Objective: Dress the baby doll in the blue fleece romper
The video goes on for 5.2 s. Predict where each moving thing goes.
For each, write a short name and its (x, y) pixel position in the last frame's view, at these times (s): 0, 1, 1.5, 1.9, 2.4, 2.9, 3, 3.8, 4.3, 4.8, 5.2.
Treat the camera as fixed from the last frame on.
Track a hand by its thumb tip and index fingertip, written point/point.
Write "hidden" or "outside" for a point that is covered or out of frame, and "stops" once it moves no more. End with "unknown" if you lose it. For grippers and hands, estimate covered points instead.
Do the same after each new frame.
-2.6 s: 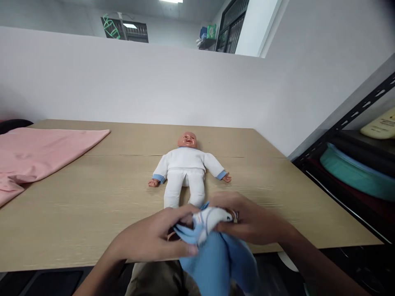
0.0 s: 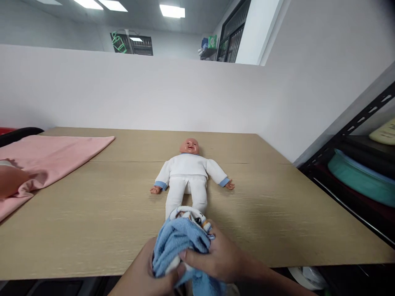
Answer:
blue fleece romper: (183, 248) (177, 250) (182, 234) (182, 220) (193, 226) (201, 229) (202, 227) (197, 224) (195, 217) (196, 214) (204, 223)
left hand: (182, 265)/(184, 236) (161, 251)/(165, 227) (161, 232)/(164, 214) (162, 220)/(166, 211) (173, 211)/(178, 193) (194, 237)/(201, 221) (193, 238)/(199, 224) (198, 215)/(203, 210) (185, 212)/(190, 214) (195, 204)/(195, 211) (197, 222)/(203, 211)
right hand: (178, 260)/(173, 232) (180, 252)/(172, 215) (184, 235)/(180, 225) (178, 223)/(179, 214) (197, 222)/(190, 210) (210, 229)/(206, 226) (209, 217)/(199, 214) (213, 250)/(209, 238) (210, 225)/(197, 220) (203, 209)/(202, 202) (215, 234)/(212, 222)

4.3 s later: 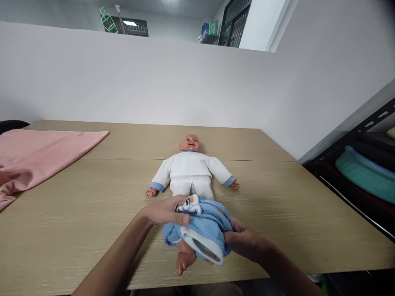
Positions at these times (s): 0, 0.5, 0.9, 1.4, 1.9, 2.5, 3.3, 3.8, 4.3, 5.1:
blue fleece romper: (201, 227) (201, 223) (210, 230) (210, 244) (207, 243) (204, 233) (197, 220) (193, 205) (192, 196) (192, 197)
left hand: (191, 225)/(194, 222) (202, 215)/(200, 219) (201, 229)/(208, 217) (195, 245)/(213, 221) (197, 244)/(215, 213) (189, 245)/(213, 214) (179, 223)/(173, 218) (177, 196)/(174, 198) (178, 176)/(173, 178) (172, 177)/(173, 174)
right hand: (218, 238)/(202, 228) (209, 217)/(207, 208) (222, 243)/(218, 228) (218, 263)/(210, 238) (218, 250)/(217, 228) (211, 246)/(214, 227) (216, 201)/(212, 203) (209, 188)/(208, 191) (203, 175)/(203, 175) (209, 180)/(206, 182)

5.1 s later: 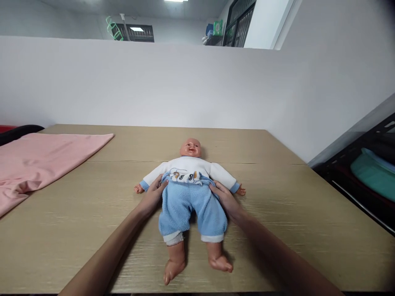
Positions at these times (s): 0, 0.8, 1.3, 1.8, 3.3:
baby doll in white clothes: (191, 183) (190, 178) (191, 178) (190, 173) (186, 174)
blue fleece romper: (191, 201) (191, 193) (191, 193) (191, 187) (187, 188)
left hand: (170, 180)/(173, 177) (175, 171)/(175, 170) (174, 177)/(177, 176) (173, 170)/(177, 168) (162, 161)/(163, 167)
right hand: (209, 184)/(206, 186) (204, 167)/(207, 172) (206, 175)/(211, 181) (213, 170)/(207, 167) (188, 148)/(185, 148)

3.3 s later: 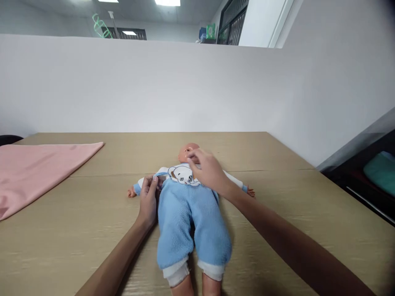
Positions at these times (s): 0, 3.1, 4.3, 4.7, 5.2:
baby doll in white clothes: (188, 192) (191, 194) (195, 194) stops
blue fleece romper: (191, 210) (198, 215) stops
left hand: (159, 177)/(160, 182) (172, 161)/(175, 166) (215, 176)/(214, 171) (222, 181)/(220, 178) (224, 171)/(220, 170)
right hand: (190, 160)/(186, 159) (179, 166)/(184, 171) (239, 195)/(238, 179) (240, 185)/(245, 174) (221, 184)/(217, 177)

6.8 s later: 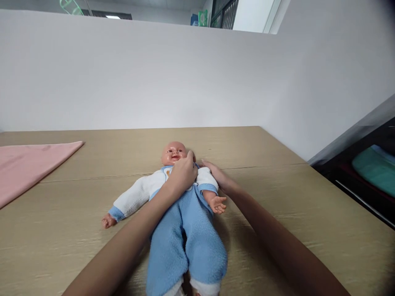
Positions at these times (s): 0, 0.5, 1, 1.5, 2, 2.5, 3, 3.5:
left hand: (191, 165)/(194, 161) (189, 167)/(193, 164) (172, 178)/(173, 176) (157, 192)/(153, 202) (176, 293)/(167, 255) outside/(160, 282) outside/(171, 282) outside/(144, 287)
right hand: (199, 161)/(197, 167) (224, 190)/(214, 177) (216, 191)/(212, 182) (201, 185)/(204, 187) (204, 187)/(204, 187) (203, 187)/(203, 188) (204, 187)/(202, 188) (215, 183)/(213, 181)

